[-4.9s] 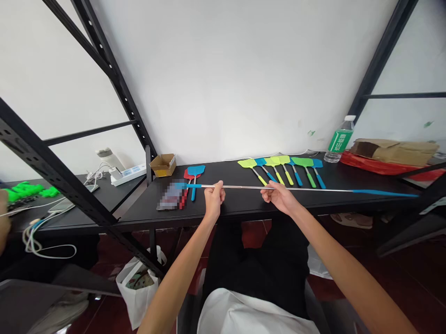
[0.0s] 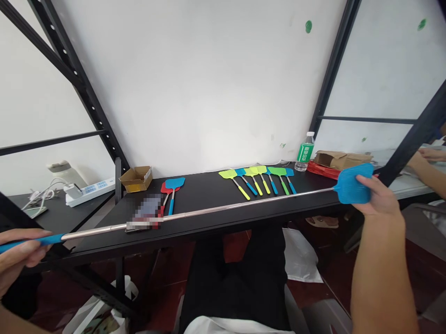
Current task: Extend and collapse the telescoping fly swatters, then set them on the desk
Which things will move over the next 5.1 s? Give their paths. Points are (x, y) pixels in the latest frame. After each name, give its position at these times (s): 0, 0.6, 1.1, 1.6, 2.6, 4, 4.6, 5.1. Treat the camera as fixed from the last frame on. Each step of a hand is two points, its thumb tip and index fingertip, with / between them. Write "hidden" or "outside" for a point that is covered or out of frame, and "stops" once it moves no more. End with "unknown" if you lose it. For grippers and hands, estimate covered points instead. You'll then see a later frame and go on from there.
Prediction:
blue telescoping fly swatter: (220, 209) (221, 210) (224, 207) (222, 203) (217, 194) (236, 211) (233, 209) (228, 204)
right hand: (355, 178)/(360, 175) (357, 177)/(361, 176) (353, 176)/(357, 175) (345, 176)/(348, 173) (313, 170)/(310, 167) (338, 184)/(309, 179) (322, 186)/(308, 180) (293, 189)/(280, 182)

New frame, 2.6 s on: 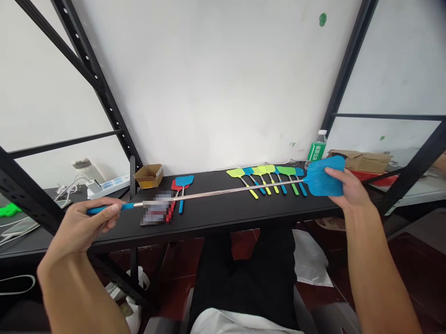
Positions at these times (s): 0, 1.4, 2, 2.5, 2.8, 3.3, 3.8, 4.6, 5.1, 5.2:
blue telescoping fly swatter: (226, 191) (245, 208) (242, 205) (237, 201) (233, 194) (236, 195) (233, 195) (231, 196) (214, 175) (210, 169)
left hand: (122, 207)/(121, 206) (133, 225)/(140, 221) (133, 221)/(137, 218) (158, 212)/(161, 211) (160, 204)/(162, 199) (157, 203)/(158, 198) (159, 202)/(161, 198) (178, 205)/(178, 202) (149, 195)/(149, 195) (141, 193)/(143, 196)
right hand: (324, 169)/(321, 166) (351, 183)/(320, 178) (334, 185)/(319, 179) (303, 188)/(289, 181) (294, 177)/(291, 175) (303, 183)/(296, 178) (295, 180)/(291, 177) (277, 183)/(271, 180) (292, 174)/(279, 170) (295, 173)/(284, 166)

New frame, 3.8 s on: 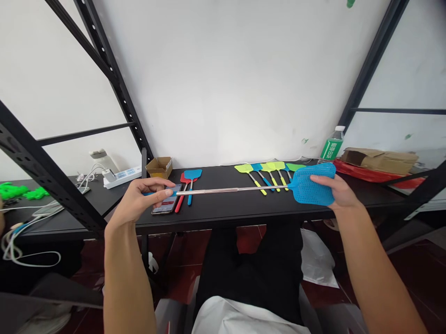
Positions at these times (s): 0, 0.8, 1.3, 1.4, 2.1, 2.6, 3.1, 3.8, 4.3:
blue telescoping fly swatter: (244, 189) (241, 190) (224, 168) (221, 162) (227, 178) (230, 181) (230, 188) (239, 194) (240, 193)
left hand: (172, 191)/(173, 188) (189, 195)/(189, 193) (162, 184)/(162, 185) (154, 183)/(156, 185) (162, 183)/(164, 184) (163, 185)/(165, 185) (163, 188)/(166, 188) (173, 198)/(174, 196) (174, 199)/(175, 194)
right hand: (310, 177)/(304, 173) (290, 179)/(283, 176) (307, 170)/(293, 166) (310, 170)/(298, 162) (290, 188)/(288, 157) (290, 191)/(284, 165) (292, 184)/(284, 177) (294, 190)/(287, 194) (293, 184)/(282, 189)

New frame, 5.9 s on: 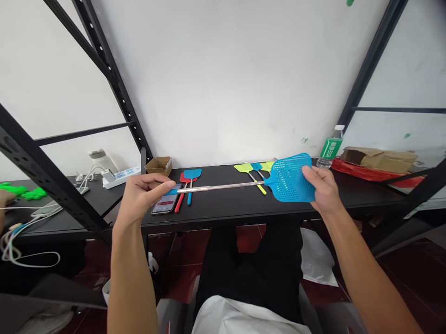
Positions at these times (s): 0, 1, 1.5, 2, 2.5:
left hand: (173, 184)/(169, 187) (184, 182)/(180, 189) (185, 188)/(179, 194) (170, 186)/(178, 192) (165, 183)/(186, 191)
right hand: (302, 168)/(305, 186) (307, 162)/(300, 172) (304, 163)/(304, 176) (301, 164)/(301, 175) (295, 165)/(298, 177)

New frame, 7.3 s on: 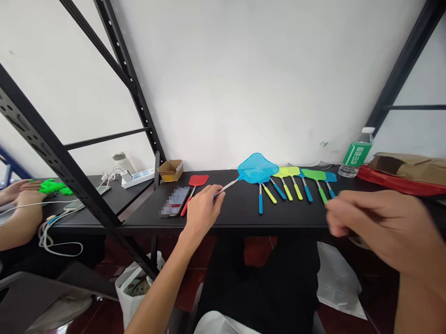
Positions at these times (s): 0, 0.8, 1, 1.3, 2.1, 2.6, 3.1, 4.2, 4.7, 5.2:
blue telescoping fly swatter: (236, 181) (283, 203) (286, 204) (289, 209) (309, 209) (300, 198) (311, 199) (320, 204) (316, 211) (330, 213)
left hand: (222, 194)/(223, 191) (259, 217)/(257, 212) (260, 219)/(258, 220) (265, 223)/(262, 244) (279, 227)/(274, 254) (263, 221)/(255, 228) (260, 223)/(253, 231) (255, 218)/(250, 217) (260, 227)/(253, 230) (252, 225)/(245, 242)

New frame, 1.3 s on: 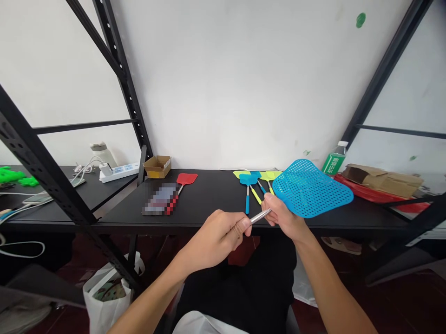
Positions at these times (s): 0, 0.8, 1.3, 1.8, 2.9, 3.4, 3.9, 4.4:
blue telescoping fly swatter: (273, 209) (291, 209) (284, 199) (293, 200) (300, 206) (297, 211) (308, 213) (304, 212)
left hand: (252, 221)/(247, 241) (264, 225)/(258, 250) (249, 220)/(241, 227) (246, 221)/(239, 229) (241, 217)/(237, 216) (246, 225)/(239, 229) (239, 223)/(231, 239) (233, 223)/(230, 221)
right hand: (264, 195)/(278, 219) (288, 187)/(303, 214) (287, 180)/(298, 203) (312, 174)/(323, 199) (262, 194)/(271, 228) (255, 208)/(273, 238) (266, 210)/(283, 240) (264, 203)/(273, 237)

